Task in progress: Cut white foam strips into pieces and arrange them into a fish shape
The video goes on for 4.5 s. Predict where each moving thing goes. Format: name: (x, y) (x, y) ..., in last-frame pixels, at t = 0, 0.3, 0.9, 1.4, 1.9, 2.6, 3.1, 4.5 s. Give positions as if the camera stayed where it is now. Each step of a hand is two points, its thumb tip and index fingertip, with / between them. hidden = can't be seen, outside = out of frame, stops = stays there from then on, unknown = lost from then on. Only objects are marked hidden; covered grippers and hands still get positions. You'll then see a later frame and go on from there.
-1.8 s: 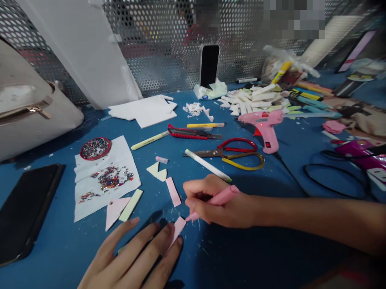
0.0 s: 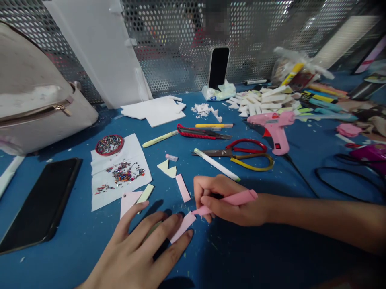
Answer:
pink marker: (226, 203) (223, 204) (222, 206) (222, 209) (220, 206) (222, 204) (222, 203) (226, 185)
left hand: outside/(189, 235) (182, 277)/(189, 234) (181, 276)/(190, 233) outside/(190, 234) outside/(189, 233) outside/(189, 234) (180, 270)/(190, 233) outside/(192, 227)
right hand: (200, 203)/(204, 211) (197, 207)/(205, 210) (196, 211)/(205, 215) (196, 212)/(207, 218) (194, 213)/(203, 217) (195, 210)/(205, 217) (196, 203)/(211, 213) (204, 178)/(200, 183)

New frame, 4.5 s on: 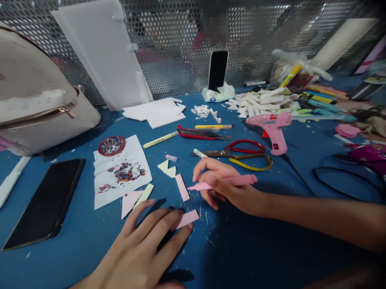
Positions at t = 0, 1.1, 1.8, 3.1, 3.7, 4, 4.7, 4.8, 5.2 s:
pink marker: (223, 183) (219, 205) (223, 210) (223, 206) (222, 199) (223, 201) (221, 201) (222, 196) (223, 197)
left hand: outside/(191, 225) outside/(189, 232) outside/(188, 230) (183, 284)/(187, 230) (183, 288)/(188, 230) (184, 284)/(188, 229) (184, 287)/(188, 229) (184, 287)/(188, 229) outside/(189, 228)
right hand: (202, 176)/(199, 182) (187, 206)/(205, 211) (194, 212)/(205, 214) (193, 205)/(206, 213) (194, 199)/(208, 208) (192, 199)/(207, 207) (192, 200)/(209, 207) (191, 201)/(211, 207) (193, 200)/(213, 206)

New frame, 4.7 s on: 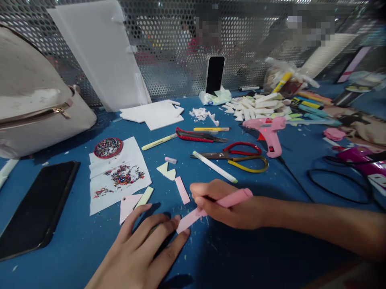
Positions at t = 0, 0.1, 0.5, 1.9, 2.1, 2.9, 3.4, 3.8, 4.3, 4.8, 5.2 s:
pink marker: (223, 203) (223, 198) (225, 200) (222, 201) (225, 194) (233, 200) (226, 206) (230, 208) (232, 211) (234, 216) (235, 221)
pink foam strip: (189, 219) (189, 219) (189, 219) (192, 216) (193, 216) (197, 218) (195, 218) (194, 217) (197, 223) stops
left hand: outside/(190, 233) outside/(190, 233) outside/(190, 231) outside/(195, 228) outside/(195, 227) outside/(195, 229) outside/(194, 229) outside/(194, 229) (185, 267)/(195, 236) (187, 271)/(196, 234) (188, 275)/(196, 233)
right hand: (194, 203)/(210, 210) (193, 204)/(213, 210) (195, 203)/(215, 209) (192, 203)/(213, 208) (197, 191)/(214, 205) (201, 200)/(213, 207) (196, 211)/(216, 212) (198, 209)/(213, 208) (199, 211)/(215, 210) (200, 220)/(218, 216) (201, 226)/(217, 222)

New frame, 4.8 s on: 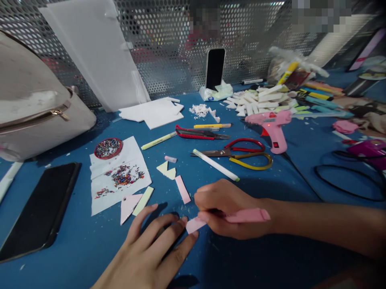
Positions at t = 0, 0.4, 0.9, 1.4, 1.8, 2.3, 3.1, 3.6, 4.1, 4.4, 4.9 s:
pink marker: (235, 217) (236, 222) (235, 220) (233, 217) (234, 219) (237, 219) (224, 191) (220, 200) (219, 201) (217, 203) (218, 204)
pink foam strip: (198, 223) (197, 223) (197, 224) (197, 223) (197, 224) (197, 223) (196, 212) stops
left hand: (188, 272)/(197, 235) (189, 276)/(197, 233) (188, 272)/(197, 233) (189, 278)/(197, 236) (191, 283)/(197, 235) (186, 270)/(197, 236) outside/(194, 229) stops
right hand: (200, 221)/(218, 217) (201, 227)/(218, 223) (199, 223)/(216, 219) (199, 220)/(217, 218) (200, 222)/(217, 218) (201, 222)/(221, 218) (215, 175)/(197, 194) (198, 190)/(212, 212) (199, 193)/(212, 209) (198, 192)/(211, 209) (197, 197)/(213, 211)

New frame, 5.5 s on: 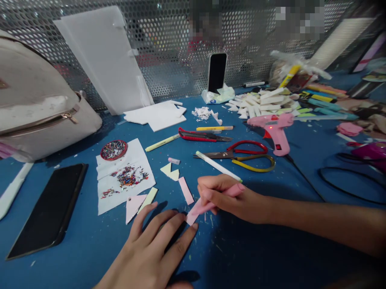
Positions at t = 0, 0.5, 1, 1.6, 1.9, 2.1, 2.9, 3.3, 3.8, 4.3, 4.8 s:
pink marker: (219, 200) (221, 199) (221, 191) (223, 196) (224, 198) (226, 194) (223, 196) (224, 195) (222, 194) (224, 193) (222, 190)
pink foam strip: (195, 212) (195, 211) (196, 211) (197, 217) (193, 219) stops
left hand: outside/(197, 227) outside/(197, 227) outside/(197, 226) (194, 281)/(206, 246) (193, 280)/(203, 248) (194, 279)/(194, 235) (192, 275)/(192, 229) stops
right hand: (202, 192)/(215, 210) (202, 190)/(216, 209) (208, 179)/(212, 202) (207, 190)/(205, 199) (208, 191)/(205, 204) (210, 181)/(215, 205) (205, 186)/(217, 207) (205, 182)/(217, 207) stops

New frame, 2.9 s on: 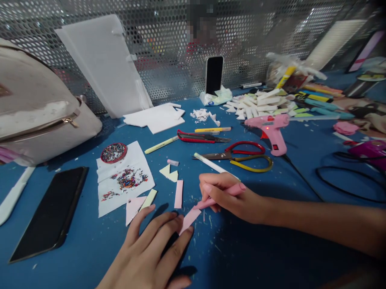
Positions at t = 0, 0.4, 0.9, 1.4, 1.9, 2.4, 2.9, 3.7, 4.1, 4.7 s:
pink marker: (220, 197) (222, 195) (219, 195) (221, 194) (219, 191) (221, 193) (219, 190) (219, 188) (220, 193) (225, 181)
pink foam strip: (189, 220) (189, 219) (190, 220) (189, 219) (189, 219) (189, 219) (189, 219) (188, 218) (188, 218) (182, 213)
left hand: (191, 275)/(191, 229) (192, 274)/(192, 230) (192, 275)/(193, 231) (193, 275)/(193, 230) (192, 275)/(193, 231) (189, 272)/(191, 229) (191, 272)/(192, 229) (190, 272)/(192, 230) (190, 274)/(192, 230) (181, 270)/(186, 224)
right hand: (202, 187)/(215, 207) (203, 183)/(215, 208) (201, 183)/(213, 208) (202, 183)/(213, 209) (203, 182)/(213, 207) (202, 181)/(214, 207) (202, 181)/(212, 206) (206, 179)/(211, 202) (203, 185)/(211, 209) (211, 165)/(214, 187)

